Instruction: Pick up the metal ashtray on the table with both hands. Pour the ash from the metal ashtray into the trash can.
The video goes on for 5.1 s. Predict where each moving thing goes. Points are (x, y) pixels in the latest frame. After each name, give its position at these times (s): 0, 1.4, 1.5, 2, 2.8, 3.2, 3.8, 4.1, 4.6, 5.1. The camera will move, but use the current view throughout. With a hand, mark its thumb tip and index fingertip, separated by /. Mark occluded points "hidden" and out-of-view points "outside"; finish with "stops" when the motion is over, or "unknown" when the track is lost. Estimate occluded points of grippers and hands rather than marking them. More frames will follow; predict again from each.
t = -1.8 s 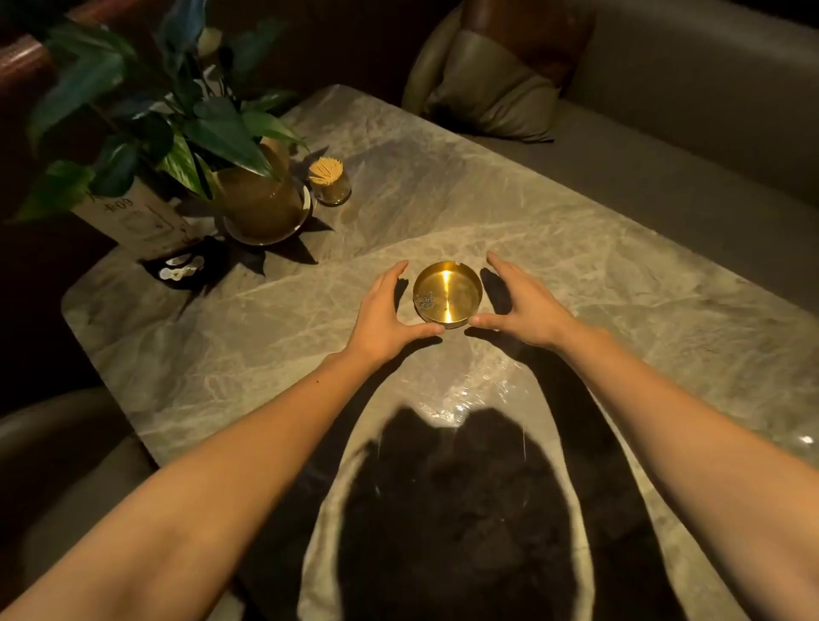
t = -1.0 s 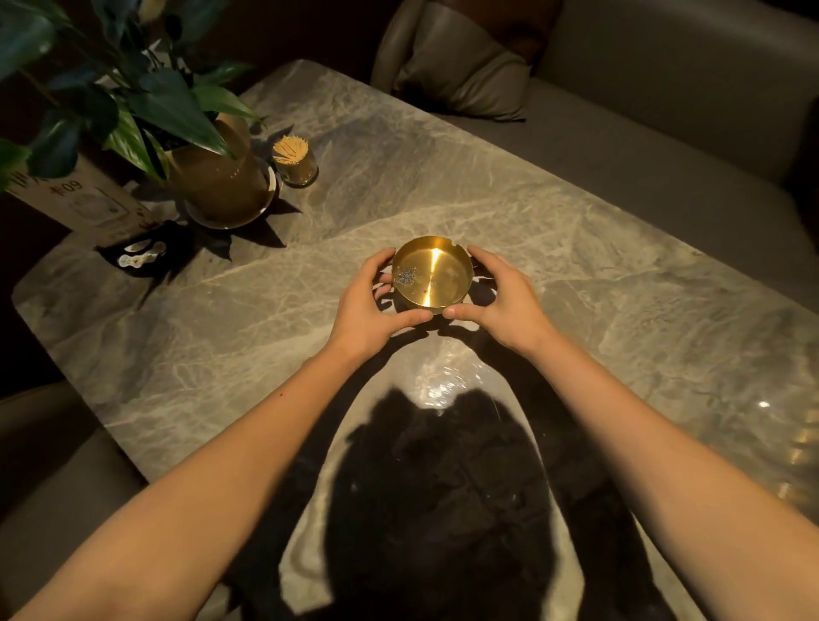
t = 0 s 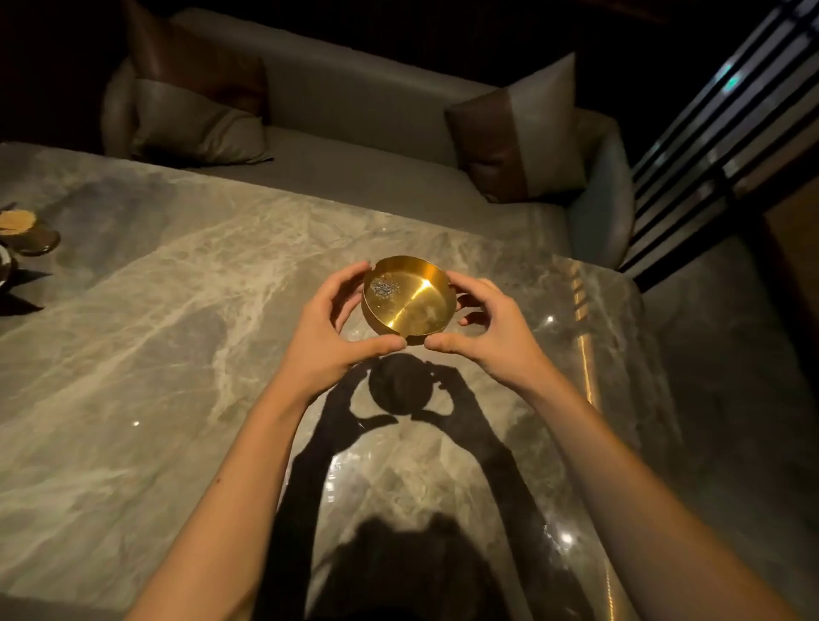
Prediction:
round gold metal ashtray: (408, 298) (688, 288) (677, 288) (795, 326) (786, 411) (730, 439) (654, 458) (627, 463) (598, 462) (591, 461)
left hand: (401, 348)/(373, 268) (692, 338)/(642, 252) (682, 335)/(634, 252) (794, 370)/(735, 296) (797, 433)/(740, 393) (736, 448)/(699, 425) (654, 458)/(633, 456) (622, 460)/(610, 463) (593, 454)/(585, 461) (579, 447)/(580, 461)
right hand: (423, 342)/(442, 269) (703, 334)/(711, 272) (695, 332)/(706, 272) outside/(813, 311) (816, 433)/(801, 408) (750, 453)/(745, 439) (668, 459)/(667, 458) (641, 463)/(632, 464) (611, 463)/(604, 465) (603, 464)/(599, 460)

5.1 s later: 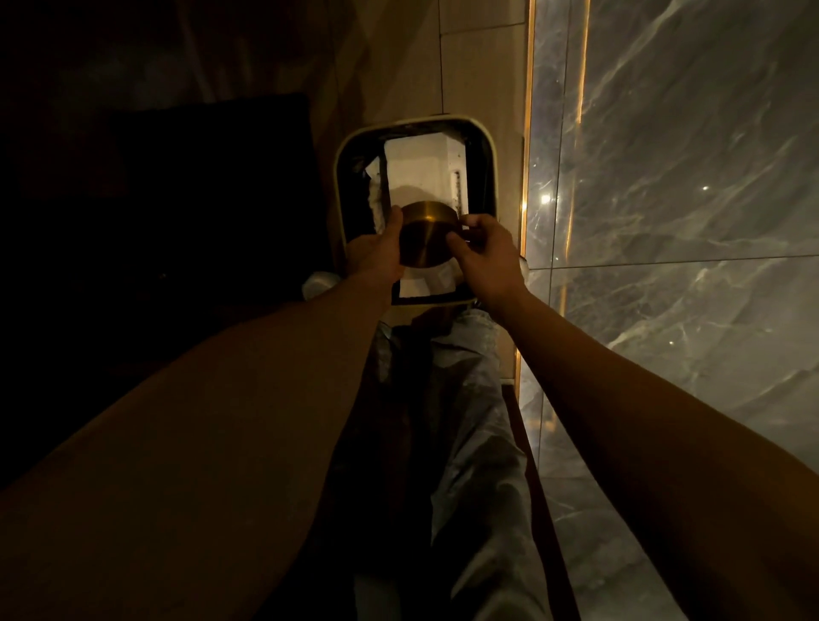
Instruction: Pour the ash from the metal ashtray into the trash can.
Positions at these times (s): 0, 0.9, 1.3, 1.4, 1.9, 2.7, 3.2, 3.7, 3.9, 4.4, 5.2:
round gold metal ashtray: (429, 233) (433, 224) (440, 223) (442, 219) (434, 213) (427, 221) (428, 218) (426, 216) (430, 212) (424, 219) (445, 186)
left hand: (398, 205)/(402, 237) (452, 266)/(395, 189) (456, 270)/(413, 189) (457, 267)/(415, 176) (460, 261)/(421, 179) (449, 273)/(417, 196) (453, 265)/(417, 190) (451, 263)/(414, 184) (453, 257)/(417, 183) (457, 264)/(422, 190) (466, 204)/(424, 188)
right hand: (451, 236)/(458, 222) (443, 221)/(451, 203) (463, 221)/(466, 200) (467, 215)/(471, 189) (447, 212)/(439, 160) (448, 240)/(436, 186) (447, 221)/(439, 165) (451, 227)/(436, 174) (444, 204)/(443, 146) (446, 218)/(440, 164) (494, 173)/(473, 157)

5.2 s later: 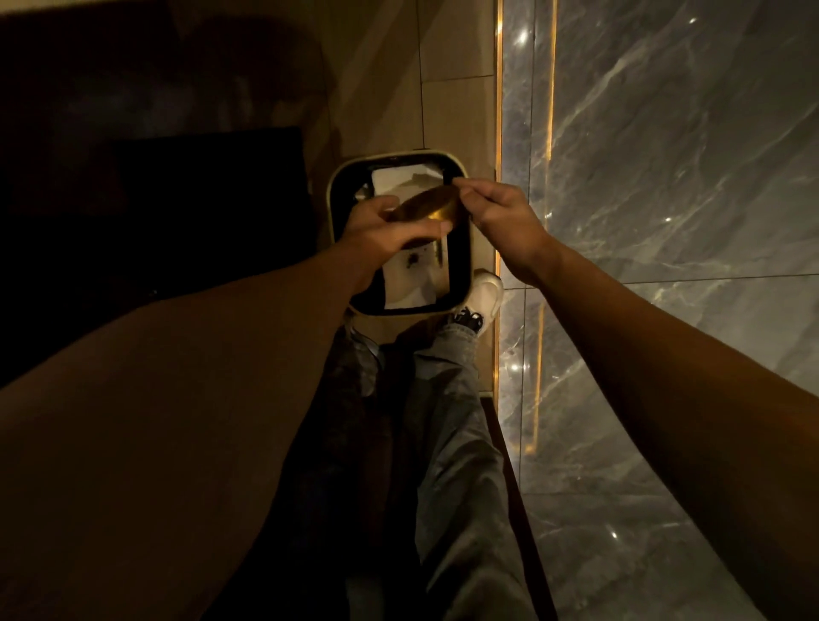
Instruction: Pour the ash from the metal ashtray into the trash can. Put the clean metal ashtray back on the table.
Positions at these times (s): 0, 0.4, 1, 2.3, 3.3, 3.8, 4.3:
left hand: (444, 222)/(408, 210) (401, 149)/(402, 190) unknown
right hand: (467, 197)/(449, 183) (497, 187)/(489, 183) unknown

